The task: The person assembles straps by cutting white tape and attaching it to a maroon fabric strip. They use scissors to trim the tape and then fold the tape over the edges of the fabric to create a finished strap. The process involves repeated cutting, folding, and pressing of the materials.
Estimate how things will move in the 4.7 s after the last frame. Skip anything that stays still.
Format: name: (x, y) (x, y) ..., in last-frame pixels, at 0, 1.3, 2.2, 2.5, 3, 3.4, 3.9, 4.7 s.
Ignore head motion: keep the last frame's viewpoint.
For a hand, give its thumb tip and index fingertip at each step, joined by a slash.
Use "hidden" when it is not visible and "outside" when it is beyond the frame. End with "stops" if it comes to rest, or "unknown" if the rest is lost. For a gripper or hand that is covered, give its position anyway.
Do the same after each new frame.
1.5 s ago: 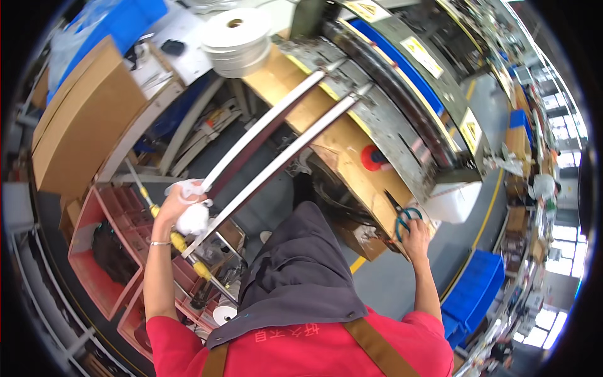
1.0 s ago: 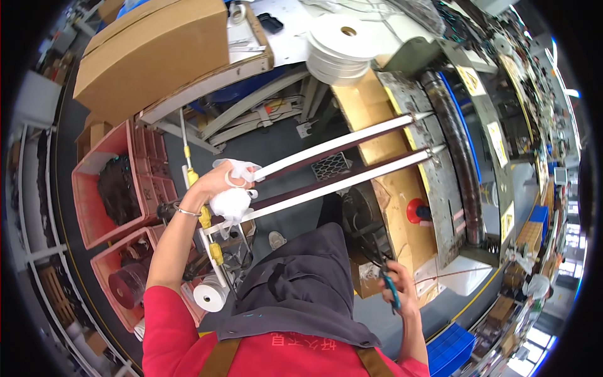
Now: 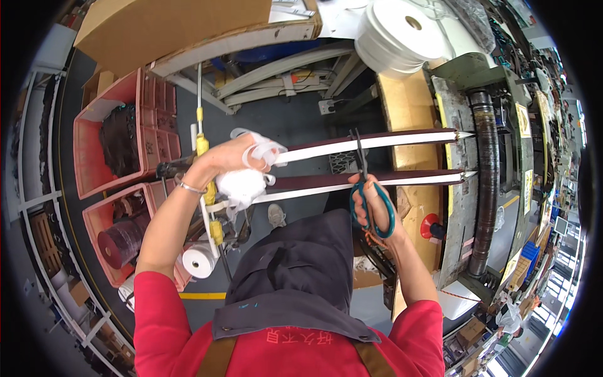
teal-handled scissors: (366, 188) (326, 238) (315, 253) (339, 270) (352, 221) (356, 227) (340, 233) (332, 248)
crumpled wad of white tape: (244, 181) (230, 215) (238, 224) (245, 236) (255, 242) (260, 239) (251, 244) (236, 226)
left hand: (266, 167)/(275, 158) (251, 205)/(251, 204) (264, 213)/(261, 216) (257, 231)/(253, 223) (261, 243)/(260, 239) (265, 234)/(261, 229) (263, 234)/(264, 229) (261, 208)/(258, 212)
right hand: (367, 180)/(353, 183) (320, 241)/(314, 223) (299, 251)/(310, 233) (322, 270)/(330, 247) (348, 211)/(359, 194) (343, 217)/(353, 202) (330, 228)/(334, 215) (317, 249)/(329, 234)

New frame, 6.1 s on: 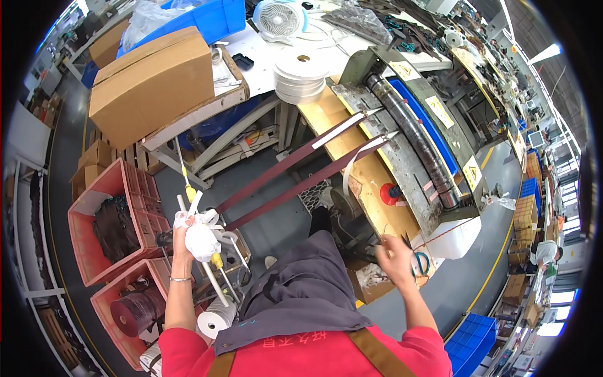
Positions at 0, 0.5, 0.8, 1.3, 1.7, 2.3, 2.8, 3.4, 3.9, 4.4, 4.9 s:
crumpled wad of white tape: (201, 238) (195, 255) (199, 261) (217, 280) (225, 286) (242, 300) (305, 308) (396, 291) (376, 271) stops
left hand: (191, 218)/(190, 218) (172, 242)/(177, 244) (173, 249)/(177, 250) (192, 268)/(197, 268) (200, 279)/(204, 278) (217, 300)/(219, 298) (299, 316)/(301, 309) (348, 329)/(349, 322) (293, 339)/(292, 335) (265, 323)/(265, 318) (241, 289)/(242, 284)
right hand: (377, 249)/(381, 237) (217, 207)/(220, 201) (199, 210)/(201, 218) (212, 246)/(210, 251) (207, 235)/(207, 245) (230, 289)/(228, 296) (304, 330)/(298, 310) (402, 293)/(407, 286) (380, 293)/(379, 289) (306, 191)/(305, 182) (302, 82)/(305, 68)

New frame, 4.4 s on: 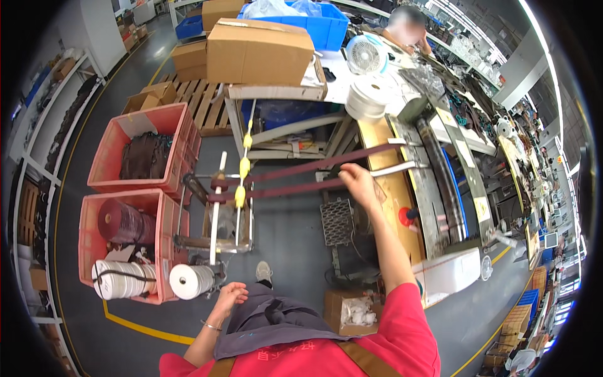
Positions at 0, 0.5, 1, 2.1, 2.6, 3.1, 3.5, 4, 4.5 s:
white tape roll: (372, 90) (373, 89) (363, 93) (277, 106) (275, 180) (254, 248) (240, 240) (237, 202) (240, 167)
left hand: (243, 289)/(245, 286) (244, 238)/(247, 236) (261, 208)/(263, 207) (271, 114)/(278, 112) (235, 184)/(238, 174) (243, 262)/(250, 252) (242, 250)/(243, 246) (234, 211)/(233, 211) (236, 181)/(234, 180)
right hand: (344, 175)/(345, 169) (368, 104)/(374, 95) (362, 103)/(363, 86) (289, 144)/(286, 111) (295, 186)/(286, 170) (275, 256)/(272, 245) (262, 245)/(250, 234) (258, 203)/(247, 195) (259, 167)/(248, 159)

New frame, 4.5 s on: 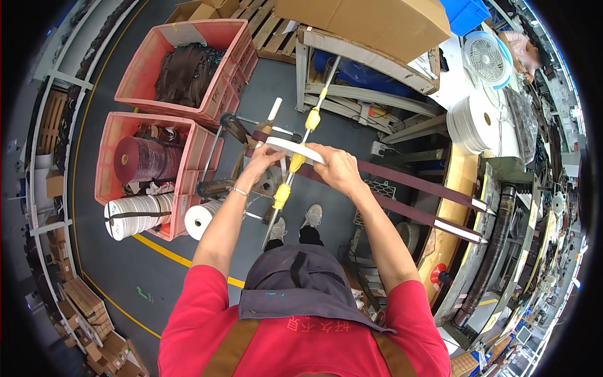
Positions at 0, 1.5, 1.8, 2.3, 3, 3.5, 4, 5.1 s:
white tape roll: (295, 151) (304, 137) stops
left hand: (284, 155)/(283, 148) (263, 120)/(263, 110) (404, 171)/(401, 168) (404, 181)/(401, 180) (447, 239)/(446, 235) (450, 186)/(455, 188) (442, 185)/(449, 168) (435, 168)/(435, 148)
right hand: (319, 164)/(308, 147) (383, 151)/(386, 155) (414, 171)/(413, 173) (451, 199)/(450, 196) (464, 244)/(467, 236) (447, 215)/(447, 211) (436, 194)/(434, 194) (423, 185)/(425, 191)

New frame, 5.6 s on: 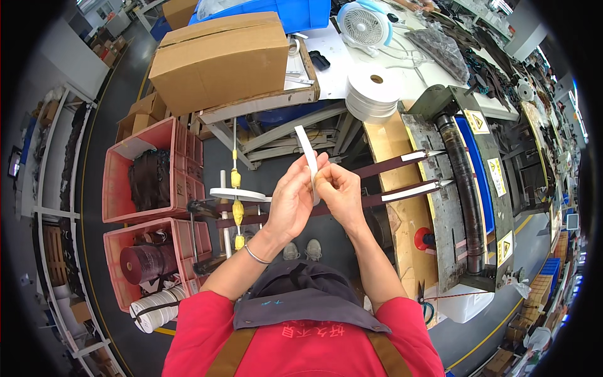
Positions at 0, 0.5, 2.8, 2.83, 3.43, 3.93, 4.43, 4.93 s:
teal-handled scissors: (424, 306) (424, 306) (416, 309) (416, 313) (401, 274) (402, 265) (403, 271) (425, 290)
left hand: (302, 164)/(316, 153) (293, 161)/(313, 151) (382, 200)/(385, 203) (382, 203)/(385, 206) (399, 229)/(400, 229) (400, 235)/(399, 237) (398, 232)/(397, 233) (388, 216)/(391, 214)
right hand: (318, 181)/(318, 184) (314, 177)/(316, 181) (411, 318)/(416, 316) (411, 322)/(415, 320) (393, 281)/(395, 270) (402, 264)/(392, 258) (395, 267)/(397, 265) (406, 272)/(409, 270)

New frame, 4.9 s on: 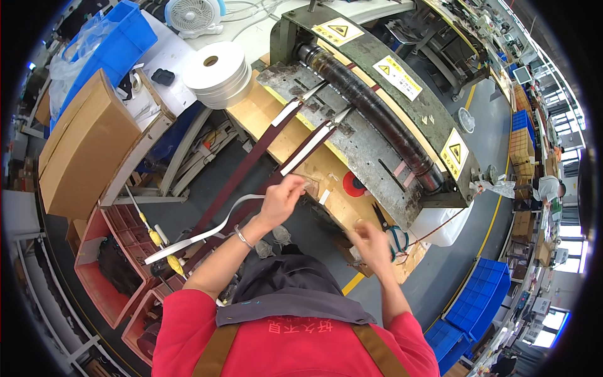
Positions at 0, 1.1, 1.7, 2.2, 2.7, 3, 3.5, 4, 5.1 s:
white tape roll: (213, 65) (213, 65) (213, 65) (213, 65) (213, 65) (213, 65) (213, 65) (213, 65) (166, 185)
left hand: (299, 188)/(302, 184) (266, 132)/(270, 135) (277, 131)/(280, 132) (278, 131)/(282, 131) (277, 128)/(281, 133) (271, 140)/(271, 148) (282, 121)/(284, 133) (289, 121)/(291, 120) (181, 196)/(167, 180)
right hand: (355, 230)/(359, 225) (286, 120)/(285, 125) (284, 123)/(287, 130) (284, 122)/(287, 130) (281, 124)/(278, 126) (283, 123)/(278, 126) (288, 134)/(284, 129) (225, 91)/(221, 72) (195, 207)/(176, 179)

